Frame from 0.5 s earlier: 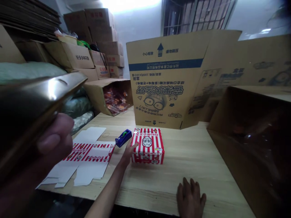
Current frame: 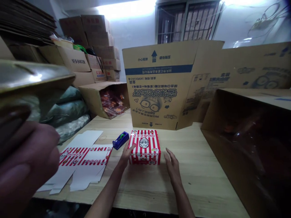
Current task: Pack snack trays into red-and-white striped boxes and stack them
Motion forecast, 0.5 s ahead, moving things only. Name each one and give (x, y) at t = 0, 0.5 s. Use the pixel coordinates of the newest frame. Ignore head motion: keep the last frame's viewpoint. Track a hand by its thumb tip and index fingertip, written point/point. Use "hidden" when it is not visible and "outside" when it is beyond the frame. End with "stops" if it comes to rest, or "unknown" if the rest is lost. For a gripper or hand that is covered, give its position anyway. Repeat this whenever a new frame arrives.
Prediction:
right hand: (165, 153)/(166, 148) (154, 142)/(155, 139)

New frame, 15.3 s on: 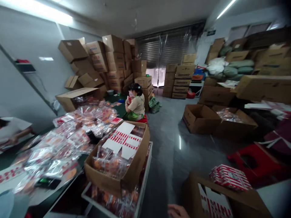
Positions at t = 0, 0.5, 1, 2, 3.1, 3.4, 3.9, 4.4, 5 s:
stack of flat red-and-white box blanks: (215, 203) (174, 123) (187, 103) (181, 82) (198, 79) (202, 76) (207, 74) (216, 73) (221, 73)

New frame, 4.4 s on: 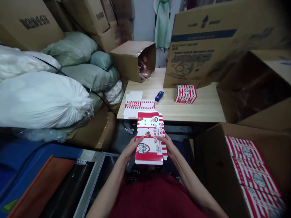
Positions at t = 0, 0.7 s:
stack of flat red-and-white box blanks: (150, 137) (134, 114)
left hand: (144, 138)/(143, 136) (132, 114)/(136, 104)
right hand: (157, 138)/(157, 134) (134, 114)/(131, 108)

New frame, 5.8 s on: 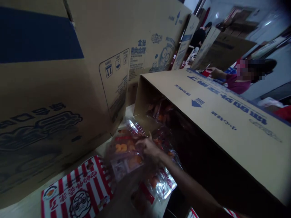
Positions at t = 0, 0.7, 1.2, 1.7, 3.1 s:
red-and-white striped box: (77, 195) (77, 195) (64, 216) (46, 209) (49, 211)
clear-wrapped snack tray: (163, 142) (157, 145) (154, 158) (149, 185) hidden

